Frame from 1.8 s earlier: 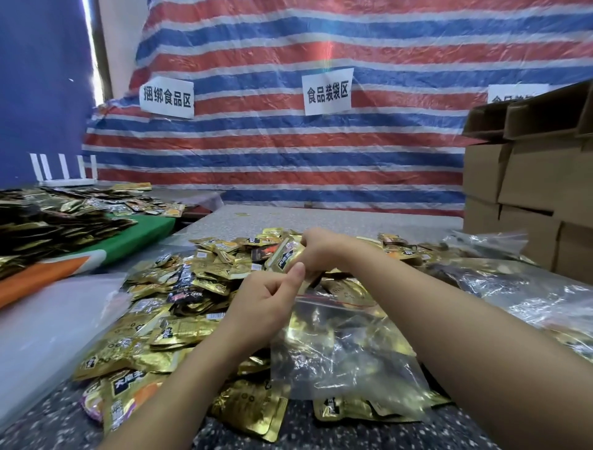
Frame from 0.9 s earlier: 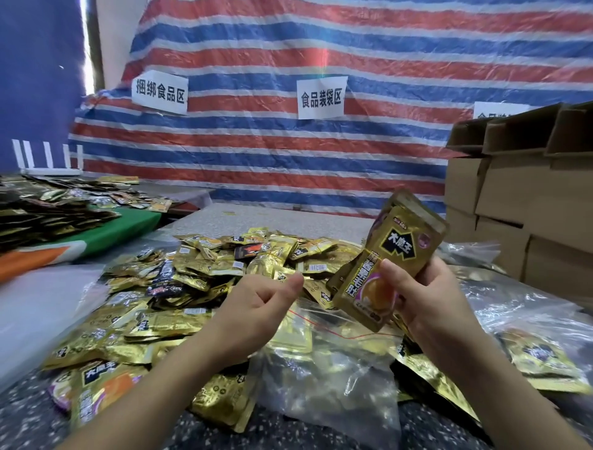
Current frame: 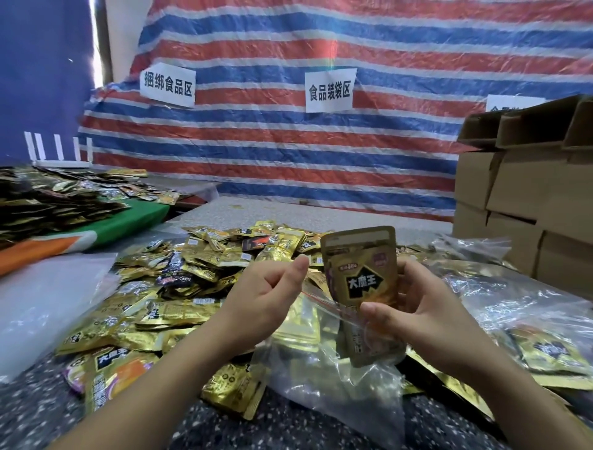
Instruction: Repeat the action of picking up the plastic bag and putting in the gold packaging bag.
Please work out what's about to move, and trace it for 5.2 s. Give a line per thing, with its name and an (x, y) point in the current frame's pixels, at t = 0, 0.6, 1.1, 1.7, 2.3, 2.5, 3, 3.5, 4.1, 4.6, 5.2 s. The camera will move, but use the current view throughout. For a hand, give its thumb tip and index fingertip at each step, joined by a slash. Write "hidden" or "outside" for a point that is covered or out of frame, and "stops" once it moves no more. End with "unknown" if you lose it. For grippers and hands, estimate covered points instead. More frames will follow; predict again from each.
clear zip bag with red seal: (329, 369) (334, 357) (336, 356) (339, 344) (333, 316) (320, 306) (322, 313) (309, 308) (313, 310) (314, 311) (305, 311)
bunch of gold snack packets: (365, 295) (368, 302) (367, 323) (347, 337) (316, 364) (307, 360) (307, 362) (295, 359) stops
gold snack packets with orange picture: hidden hidden hidden hidden hidden hidden hidden hidden (403, 211) (393, 213) (363, 264)
left hand: (304, 258)/(280, 302) (323, 283)/(317, 259) (310, 268)/(323, 280) (311, 257)/(324, 269) (295, 237)/(308, 247) (271, 222)/(287, 233) (289, 237)/(301, 250) (286, 239)/(293, 247) (294, 244)/(299, 244) (299, 250)/(299, 242) (294, 244)/(300, 245)
right hand: (367, 311)/(370, 275) (365, 315)/(357, 279) (367, 298)/(361, 306) (358, 316)/(347, 298) (396, 266)/(402, 242) (381, 281)/(376, 266) (402, 252)/(378, 271) (333, 298)/(321, 270) (425, 201)/(406, 205) (419, 206)/(400, 200) (368, 262)/(355, 246)

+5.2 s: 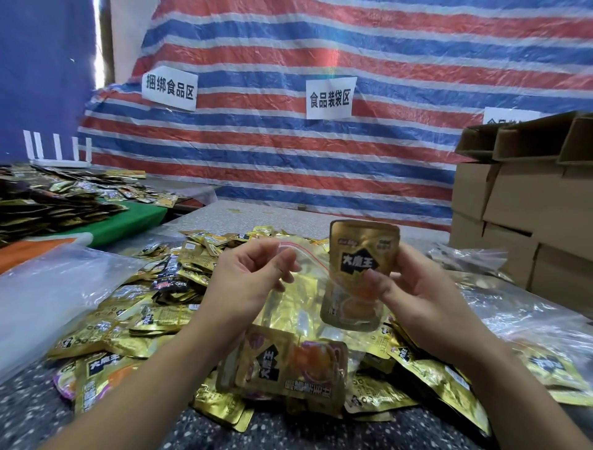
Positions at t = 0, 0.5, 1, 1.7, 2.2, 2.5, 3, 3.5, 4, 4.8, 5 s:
clear zip bag with red seal: (301, 320) (299, 330) (300, 329) (297, 328) (298, 326) (298, 324) (354, 288) (393, 282) (368, 283) (370, 281) (368, 271)
bunch of gold snack packets: (287, 368) (292, 371) (292, 379) (289, 397) (288, 405) (278, 410) (305, 383) (342, 383) (336, 384) (336, 385) (324, 370)
gold snack packets with orange picture: (359, 275) (342, 291) (317, 333) (308, 351) (307, 356) (301, 360) (308, 347) (346, 347) (340, 348) (338, 345) (329, 334)
left hand: (292, 253)/(297, 253) (295, 250)/(311, 248) (289, 243)/(308, 252) (281, 244)/(291, 262) (267, 237)/(274, 263) (276, 228)/(290, 250) (324, 197)/(331, 226) (347, 214)/(351, 229) (342, 211)/(349, 229) (351, 205)/(350, 230) (348, 192)/(348, 218)
right hand: (364, 272)/(353, 256) (336, 287)/(324, 268) (315, 283)/(322, 271) (328, 275)/(339, 285) (326, 255)/(330, 234) (295, 240)/(304, 251) (345, 209)/(348, 233) (360, 218)/(366, 237) (344, 216)/(351, 231) (351, 209)/(356, 226) (353, 202)/(358, 222)

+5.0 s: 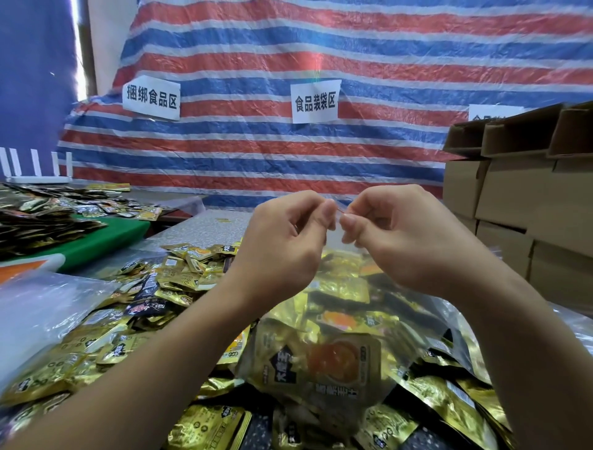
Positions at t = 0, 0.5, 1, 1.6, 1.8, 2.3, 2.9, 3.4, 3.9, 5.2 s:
clear zip bag with red seal: (338, 320) (296, 283) (287, 276) (296, 315) (308, 333) (475, 276) (471, 279) (450, 276) stops
bunch of gold snack packets: (310, 408) (278, 374) (260, 366) (289, 389) (293, 394) hidden hidden hidden hidden hidden
gold snack packets with orange picture: (315, 364) (280, 333) (261, 320) (291, 349) (293, 348) hidden hidden hidden hidden hidden
left hand: (330, 200)/(332, 229) (272, 172)/(278, 202) (247, 163)/(257, 189) (307, 190)/(308, 215) (330, 219)/(329, 234) (317, 208)/(314, 191) (327, 233)/(329, 237) (312, 237)/(303, 262) (294, 232)/(297, 250) (114, 310)/(70, 279)
right hand: (335, 211)/(343, 233) (353, 224)/(361, 238) (362, 230)/(374, 248) (276, 312)/(293, 271) (287, 310)/(303, 303) (424, 256)/(419, 257) (440, 278)/(436, 269) (412, 240)/(431, 260) (320, 277)/(324, 279) (276, 276)/(293, 314)

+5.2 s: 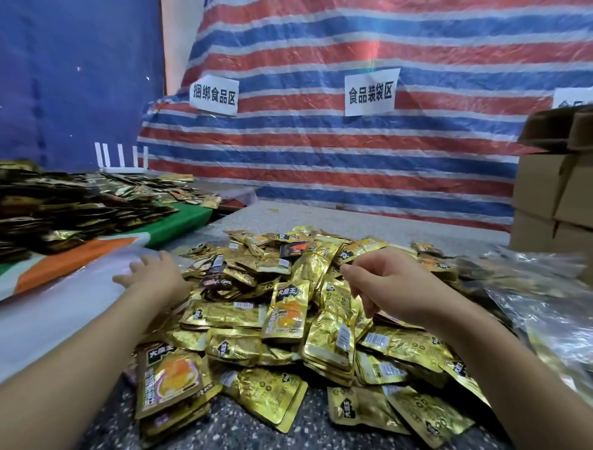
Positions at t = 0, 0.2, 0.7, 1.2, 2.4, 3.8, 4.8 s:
clear zip bag with pale seal: hidden (83, 305) (324, 212) (309, 249) (371, 278) (378, 301) (388, 296)
left hand: (190, 281)/(157, 253) (177, 284)/(164, 272) (276, 177)/(302, 177) (247, 214)/(268, 204) (393, 323)/(375, 326) (337, 278)/(333, 305) (377, 278)/(342, 302)
right hand: (337, 261)/(353, 297) (338, 262)/(352, 295) (373, 223)/(374, 236) (364, 263)/(367, 279) (382, 303)/(372, 313) (428, 307)/(443, 330) (463, 277)/(448, 314)

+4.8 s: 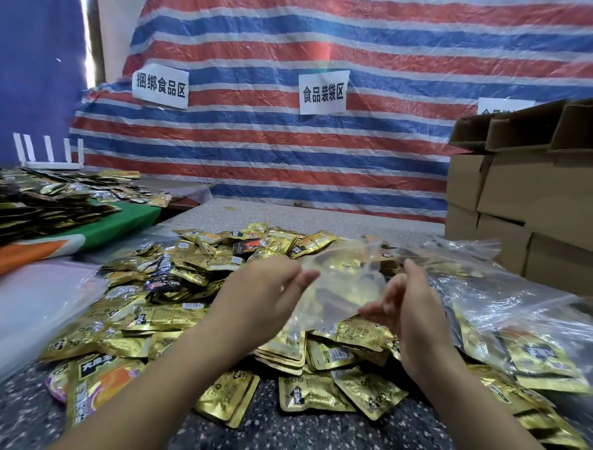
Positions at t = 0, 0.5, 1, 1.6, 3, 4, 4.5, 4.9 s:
clear zip bag with pale seal: (334, 286) (307, 295) (304, 325) (315, 352) (315, 356) (280, 262) (266, 260) (262, 243)
gold snack packet: hidden hidden (321, 277) (357, 245) (330, 333) (267, 323) (253, 324) (253, 309)
stack of gold snack packets: (282, 348) (282, 348) (282, 348) (282, 348) (282, 348) (282, 348) (295, 386) (339, 351)
left hand: (321, 269)/(289, 295) (260, 219)/(242, 272) (289, 251)/(253, 290) (289, 267)/(257, 297) (284, 241)/(265, 286) (240, 142)/(232, 188) (220, 138)/(213, 184) (202, 116)/(201, 165)
right hand: (399, 264)/(387, 299) (362, 309)/(364, 301) (333, 308)/(328, 263) (350, 241)/(346, 245) (316, 318)/(326, 318) (392, 234)/(383, 246) (274, 355)/(304, 367) (319, 334)/(328, 340)

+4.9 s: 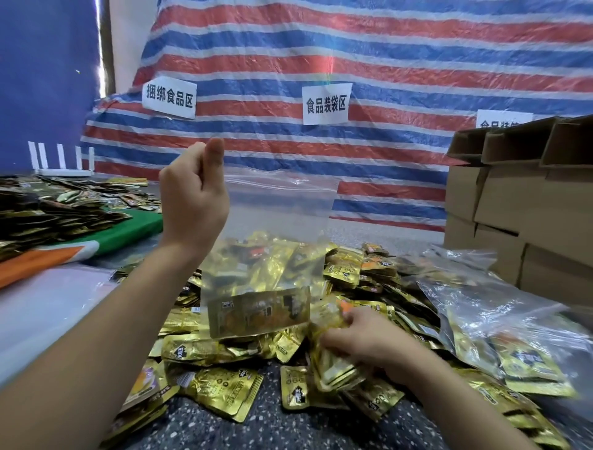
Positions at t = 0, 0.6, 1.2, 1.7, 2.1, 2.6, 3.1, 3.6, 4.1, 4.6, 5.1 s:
clear zip bag with pale seal: (267, 252) (295, 267) (330, 282) (322, 285) (325, 293) (330, 315) (334, 289) (331, 283) (328, 282) (355, 269) (341, 279)
gold snack packet: (258, 312) (271, 328) (310, 330) (304, 329) (306, 334) (318, 365) (311, 341) (319, 342) (315, 340) (338, 329) (309, 332)
stack of gold snack packets: (335, 351) (421, 176) (393, 166) (355, 206) (360, 233) (368, 283) (327, 306) (328, 298) (324, 298) (348, 291) (328, 290)
left hand: (216, 141)/(214, 183) (287, 152)/(275, 198) (313, 162)/(301, 204) (300, 162)/(291, 202) (315, 173)/(305, 213) (351, 200)/(322, 232) (322, 173)/(301, 213) (303, 166)/(291, 209) (317, 165)/(311, 182) (328, 185)/(339, 196) (349, 180)/(356, 199)
right hand: (318, 337)/(327, 343) (421, 165)/(407, 167) (389, 178)/(387, 161) (360, 217)/(347, 209) (355, 234)/(352, 236) (358, 285)/(367, 290) (345, 223)/(379, 257) (343, 223)/(357, 232) (344, 209)/(349, 225) (379, 189)/(383, 211) (351, 191)/(353, 206)

